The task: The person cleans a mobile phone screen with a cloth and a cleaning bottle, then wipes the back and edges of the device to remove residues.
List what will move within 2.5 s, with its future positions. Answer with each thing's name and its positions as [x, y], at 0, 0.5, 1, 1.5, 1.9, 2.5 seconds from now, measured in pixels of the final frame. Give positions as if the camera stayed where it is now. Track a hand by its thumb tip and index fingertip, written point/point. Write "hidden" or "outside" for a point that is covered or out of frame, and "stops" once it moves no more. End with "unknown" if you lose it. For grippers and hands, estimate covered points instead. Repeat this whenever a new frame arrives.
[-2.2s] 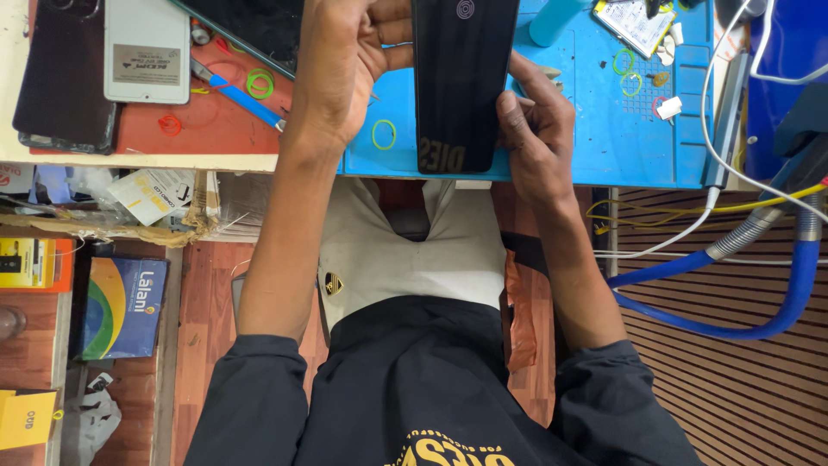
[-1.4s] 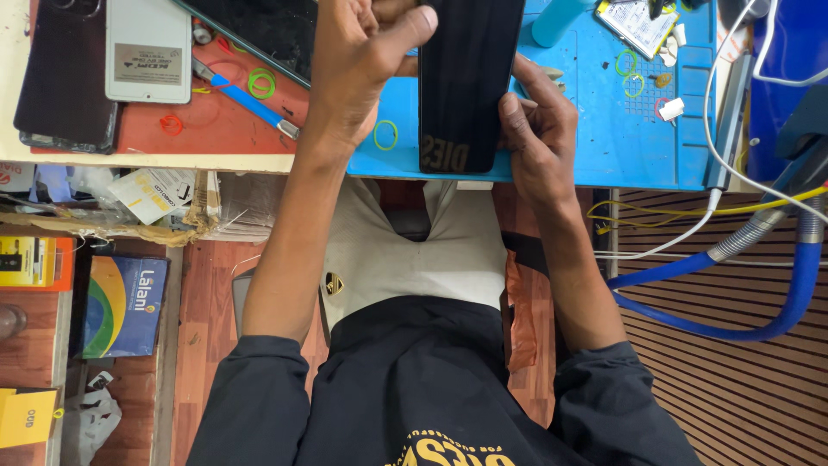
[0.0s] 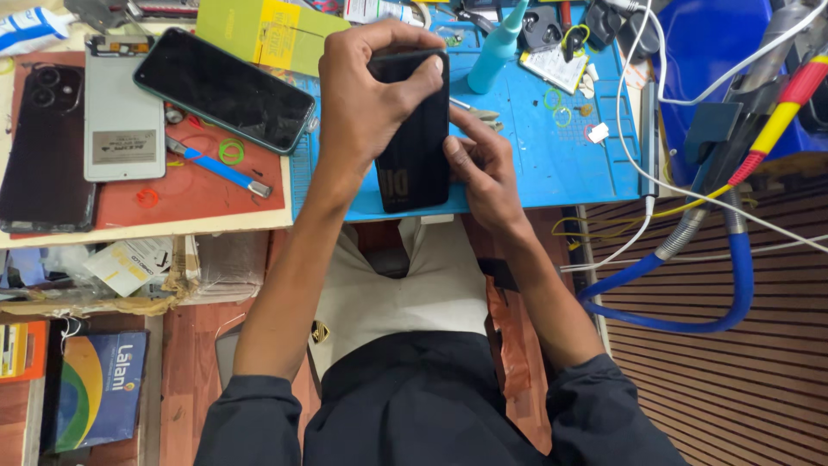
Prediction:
black smartphone with green lock screen: [411, 131] [413, 129] [446, 136] [442, 149] [433, 157] [431, 156]
left hand: [437, 64]/[437, 48] [420, 62]/[413, 44] [470, 72]/[464, 57] [468, 90]/[465, 69] [442, 96]/[449, 78] [431, 85]/[445, 87]
right hand: [445, 142]/[436, 106] [449, 134]/[435, 104] [488, 106]/[453, 111] [485, 118]/[449, 131] [471, 118]/[433, 122] [467, 118]/[433, 138]

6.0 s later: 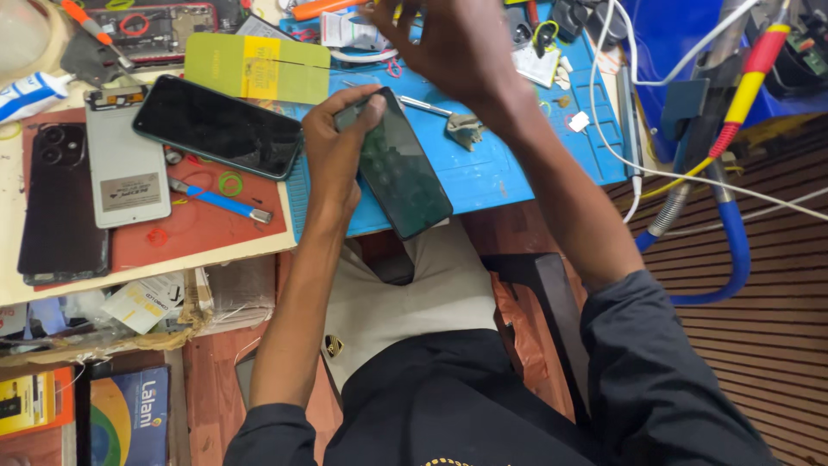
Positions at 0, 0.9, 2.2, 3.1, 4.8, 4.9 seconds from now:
black smartphone with green lock screen: [393, 163] [397, 163] [396, 164] [404, 174] [409, 169] [410, 164]
left hand: [383, 103]/[381, 92] [385, 116]/[356, 75] [389, 114]/[361, 75] [388, 119]/[366, 92] [388, 130]/[374, 92] [386, 128]/[374, 93]
right hand: [373, 36]/[385, 31] [414, 98]/[386, 93] [420, 101]/[384, 89] unknown

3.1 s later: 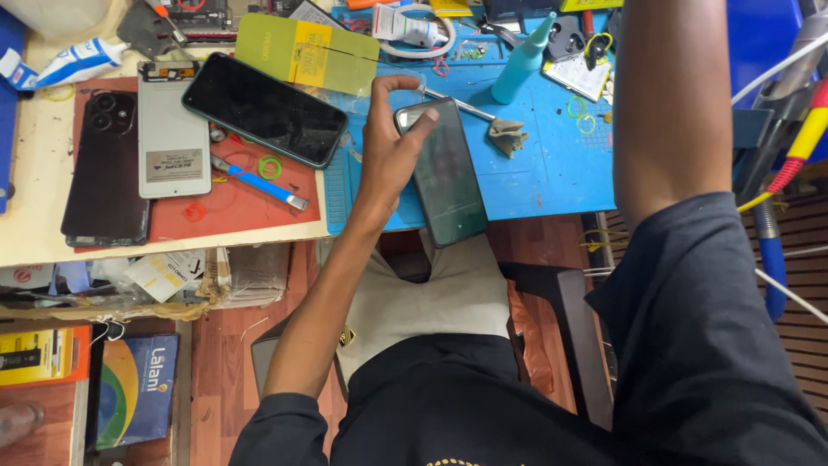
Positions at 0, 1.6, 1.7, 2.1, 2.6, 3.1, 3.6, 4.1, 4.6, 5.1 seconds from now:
black smartphone with green lock screen: [442, 172] [449, 168] [449, 163] [462, 150] [462, 146] [456, 146] [453, 150] stops
left hand: [434, 115]/[415, 86] [433, 126]/[422, 87] [431, 124]/[422, 88] [443, 114]/[450, 74] [432, 110]/[445, 66] [429, 108]/[440, 64] [458, 107]/[447, 73] stops

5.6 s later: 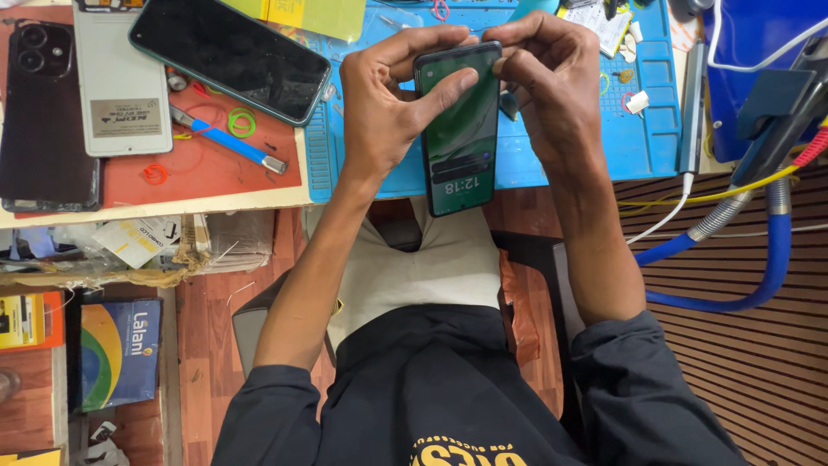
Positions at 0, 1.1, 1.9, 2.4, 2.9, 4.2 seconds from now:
black smartphone with green lock screen: [458, 128] [450, 127] [455, 128] [452, 129] [460, 111] [468, 114]
left hand: [471, 78]/[463, 30] [453, 69]/[443, 34] [464, 76]/[449, 35] [458, 76]/[444, 34] [410, 34]/[444, 20] [418, 64]/[448, 35]
right hand: [499, 58]/[495, 41] [480, 69]/[469, 38] [515, 19]/[485, 37] [489, 65]/[473, 39] [467, 83]/[470, 58] [475, 92]/[487, 59]

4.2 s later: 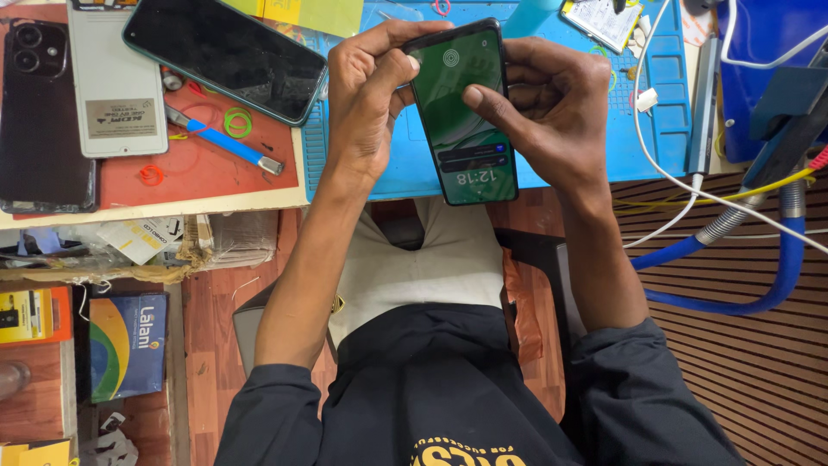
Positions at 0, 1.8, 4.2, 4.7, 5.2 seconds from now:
black smartphone with green lock screen: [464, 113] [447, 98] [439, 100] [436, 98] [433, 96]
left hand: [413, 61]/[443, 32] [441, 14]/[414, 28] [438, 8]/[424, 30] outside/[449, 8] outside/[417, 15]

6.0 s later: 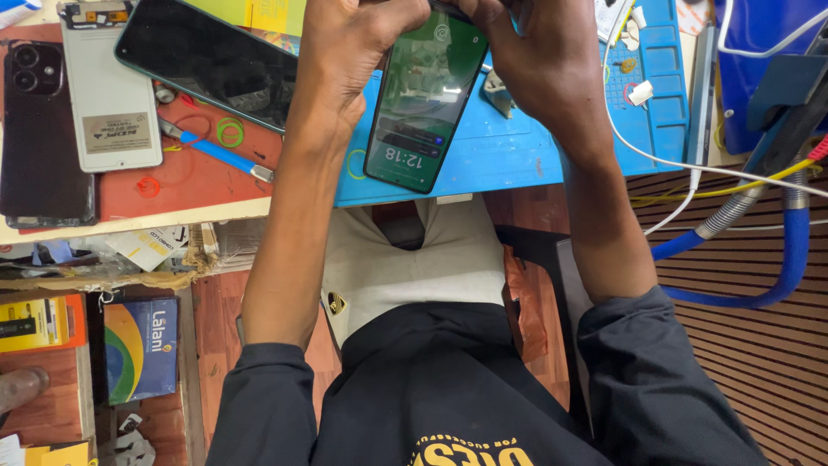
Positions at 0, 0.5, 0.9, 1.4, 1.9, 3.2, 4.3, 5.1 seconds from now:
left hand: [421, 9]/[399, 23] [427, 9]/[410, 12] [421, 47]/[409, 1] [434, 59]/[430, 6] [423, 58]/outside [386, 39]/outside [390, 44]/[378, 12] [384, 42]/[355, 18]
right hand: [476, 1]/outside [477, 3]/[482, 1] outside [457, 32]/[476, 22] outside [431, 78]/[436, 63] [419, 24]/[421, 13] [417, 26]/[420, 6]

